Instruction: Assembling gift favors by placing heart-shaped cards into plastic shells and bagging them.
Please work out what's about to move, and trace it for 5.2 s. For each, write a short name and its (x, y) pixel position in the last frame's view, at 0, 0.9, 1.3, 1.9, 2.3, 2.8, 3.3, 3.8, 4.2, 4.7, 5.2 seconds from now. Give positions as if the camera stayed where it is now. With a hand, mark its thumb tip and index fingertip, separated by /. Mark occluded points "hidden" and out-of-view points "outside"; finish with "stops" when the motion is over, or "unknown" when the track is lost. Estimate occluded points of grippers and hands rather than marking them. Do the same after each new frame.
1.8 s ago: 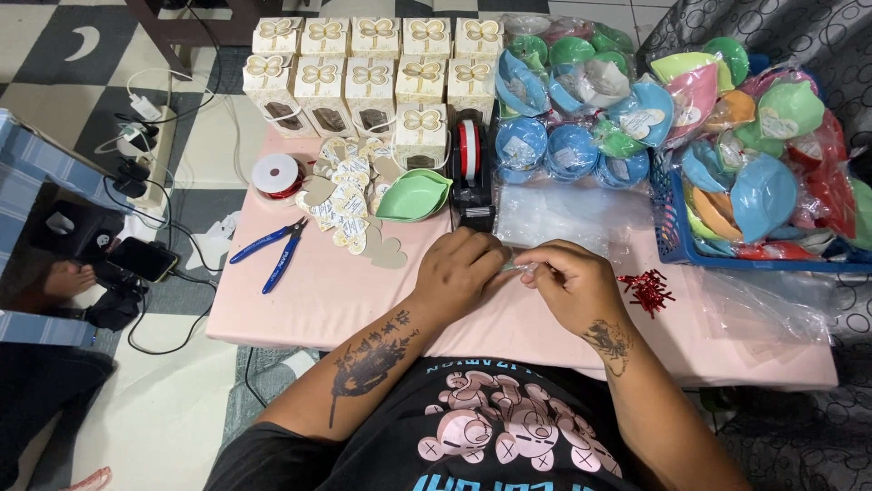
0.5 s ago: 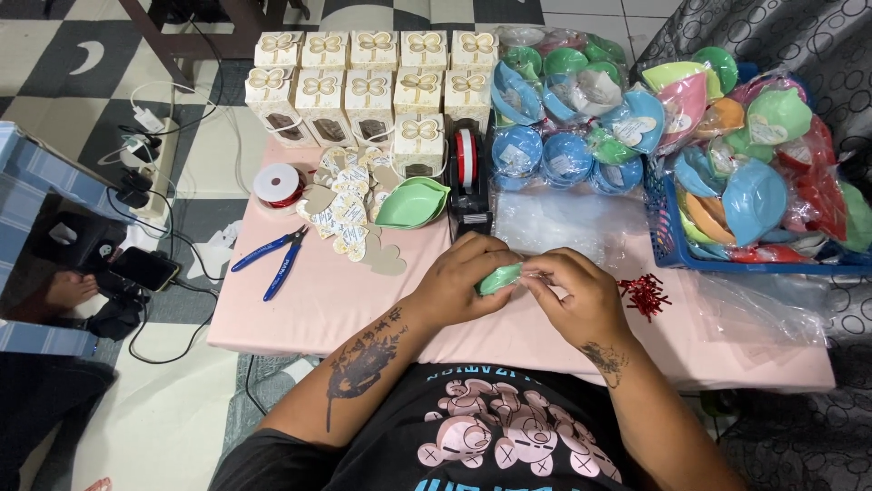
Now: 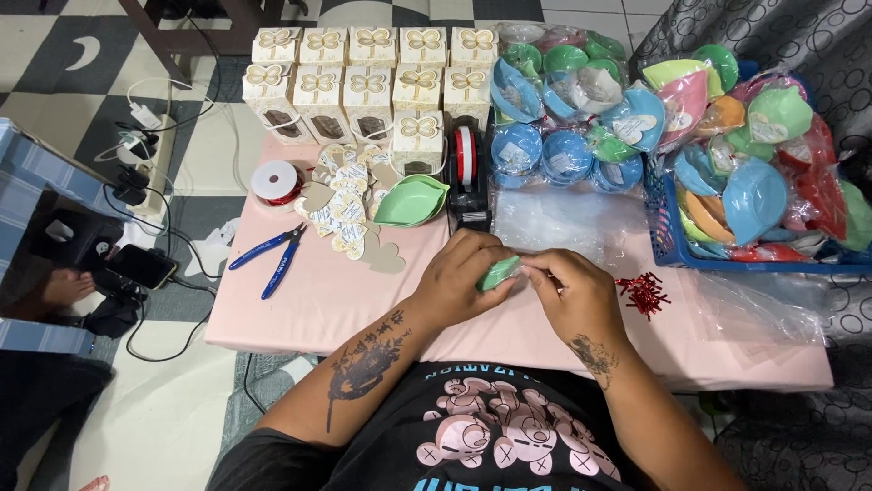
bagged green leaf dish with heart card: (499, 271) (515, 246) (496, 250) (494, 252) (504, 254) (510, 281) (524, 261) (506, 284) (501, 284) (506, 287) (516, 290)
left hand: (519, 277)/(514, 254) (480, 278)/(477, 227) (477, 248)/(490, 217) (496, 256)/(493, 223) (482, 270)/(497, 258) (503, 284)/(507, 232) (512, 275)/(517, 266) (531, 303)/(528, 267) (526, 289)/(521, 272) (520, 287)/(521, 278) (528, 287)/(529, 281)
right hand: (531, 265)/(525, 259) (558, 261)/(553, 262) (542, 271)/(536, 280) (550, 258)/(542, 253) (559, 254)/(552, 254) (554, 273)/(543, 273) (563, 263)/(556, 261) (537, 285)/(529, 283) (527, 275)/(528, 275) (532, 278)/(530, 271) (543, 282)/(545, 287)

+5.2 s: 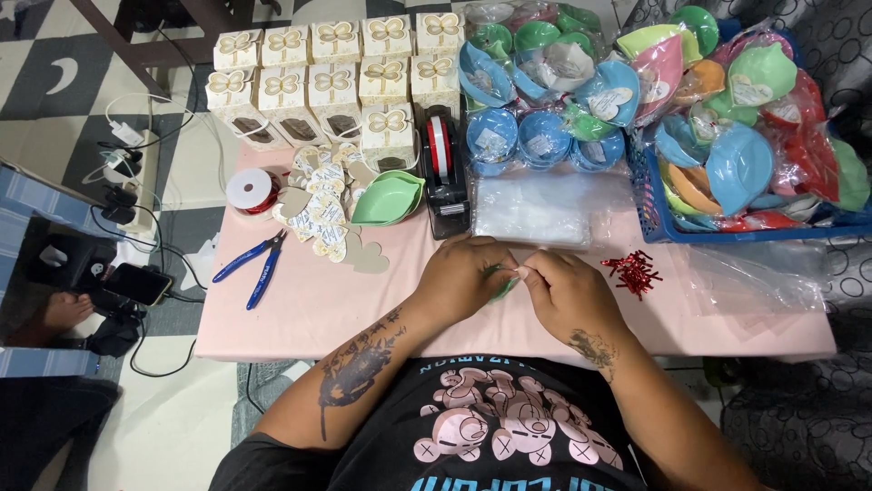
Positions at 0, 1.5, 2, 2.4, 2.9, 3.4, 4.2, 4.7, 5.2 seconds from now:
bagged green leaf dish with heart card: (500, 281) (480, 299) (479, 300) (481, 296) stops
red twist tie: hidden hidden (613, 270) (584, 246) (516, 253) stops
left hand: (512, 276)/(512, 271) (515, 285)/(513, 278) (514, 285)/(514, 278) (513, 275)/(513, 268) (514, 264)/(514, 260) stops
right hand: (527, 270)/(528, 276) (614, 262)/(613, 259) (618, 254)/(617, 252) (584, 255)/(583, 239) (522, 250)/(519, 241) (523, 250)/(520, 244) (518, 258)/(514, 250) (514, 263)/(513, 252) (517, 255)/(515, 251)

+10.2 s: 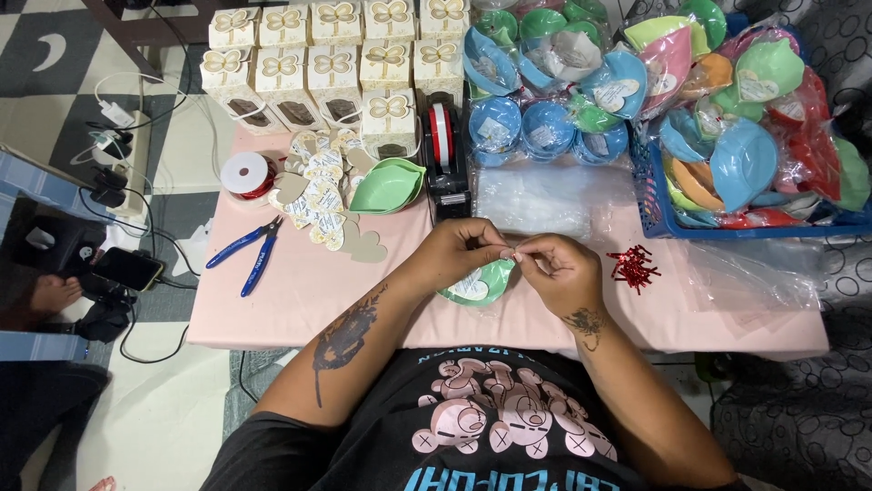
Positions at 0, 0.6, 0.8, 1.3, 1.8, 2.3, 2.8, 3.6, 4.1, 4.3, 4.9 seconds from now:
bagged green leaf dish with heart card: (478, 282) (478, 285) (484, 283) (489, 279) (487, 280) (484, 282) (478, 285) (477, 292) (478, 293) (483, 295) (495, 307)
left hand: (512, 253)/(509, 248) (508, 262)/(504, 253) (506, 258)/(503, 253) (506, 254)/(502, 253) (519, 258)/(509, 256) (510, 259)/(498, 252) (510, 254)/(506, 248) (509, 245)/(508, 256) (510, 252)/(506, 259) (512, 253)/(511, 261) (515, 270)/(513, 269)

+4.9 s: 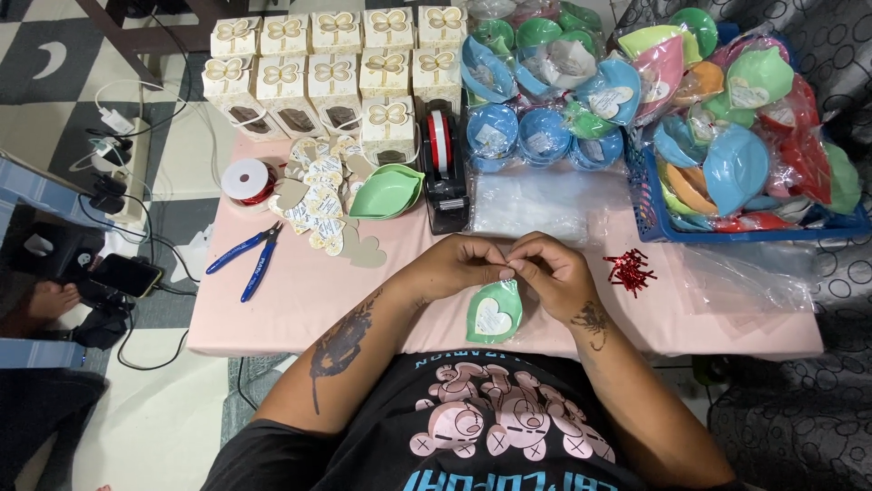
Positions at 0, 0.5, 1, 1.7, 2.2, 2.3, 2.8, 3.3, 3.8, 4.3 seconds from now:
bagged green leaf dish with heart card: (493, 311) (488, 279) (512, 265) (509, 245) (513, 236) (512, 236) (517, 233) (556, 197) (511, 148) (487, 132)
left hand: (512, 274)/(510, 273) (489, 234)/(483, 239) (496, 232)/(491, 236) (473, 217)/(473, 227) (469, 213)/(469, 222) (469, 214)/(470, 223) (464, 215)/(471, 233) (490, 239)/(479, 267) (496, 253)/(481, 273) (500, 258)/(480, 275)
right hand: (512, 258)/(511, 258) (513, 272)/(507, 235) (523, 254)/(522, 233) (531, 247)/(539, 214) (549, 247)/(553, 228) (548, 246)/(540, 235) (527, 256)/(536, 234) (568, 217)/(573, 200) (528, 170)/(526, 151) (513, 159)/(510, 134)

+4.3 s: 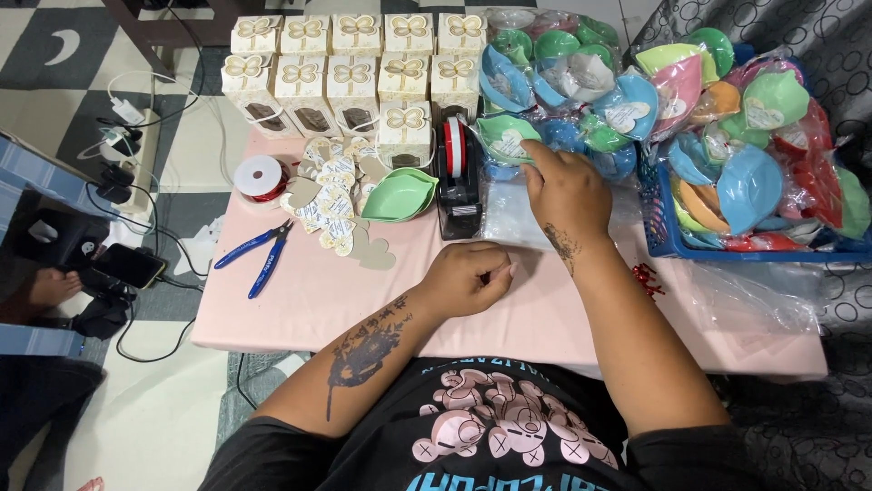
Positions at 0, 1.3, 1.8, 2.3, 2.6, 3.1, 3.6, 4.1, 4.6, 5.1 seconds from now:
bagged green leaf dish with heart card: (505, 140) (502, 187) stops
green leaf-shaped dish: (399, 195) (399, 195) (399, 195) (399, 195) (399, 195) (399, 195) (396, 194) (446, 193) (477, 199) (481, 197)
clear plastic bag: hidden (554, 226) (522, 259) (491, 277) (481, 228) (339, 206) (336, 208) (331, 208) (388, 211) (392, 212)
left hand: (513, 266)/(491, 282) (514, 263)/(501, 282) (504, 234)/(511, 241) (481, 255)/(480, 265) (395, 294)/(450, 218) (347, 213)/(361, 209) (339, 213)/(360, 214) (337, 213)/(357, 215) (392, 206)/(410, 205) (402, 208)/(421, 210)
right hand: (528, 168)/(526, 143) (565, 220)/(563, 218) (539, 256)/(544, 237) (529, 276)/(528, 231) (518, 247)/(530, 219) (449, 216)/(444, 203) (422, 206)/(422, 207) (477, 206)/(467, 217) (499, 217)/(494, 225) (504, 215)/(499, 225)

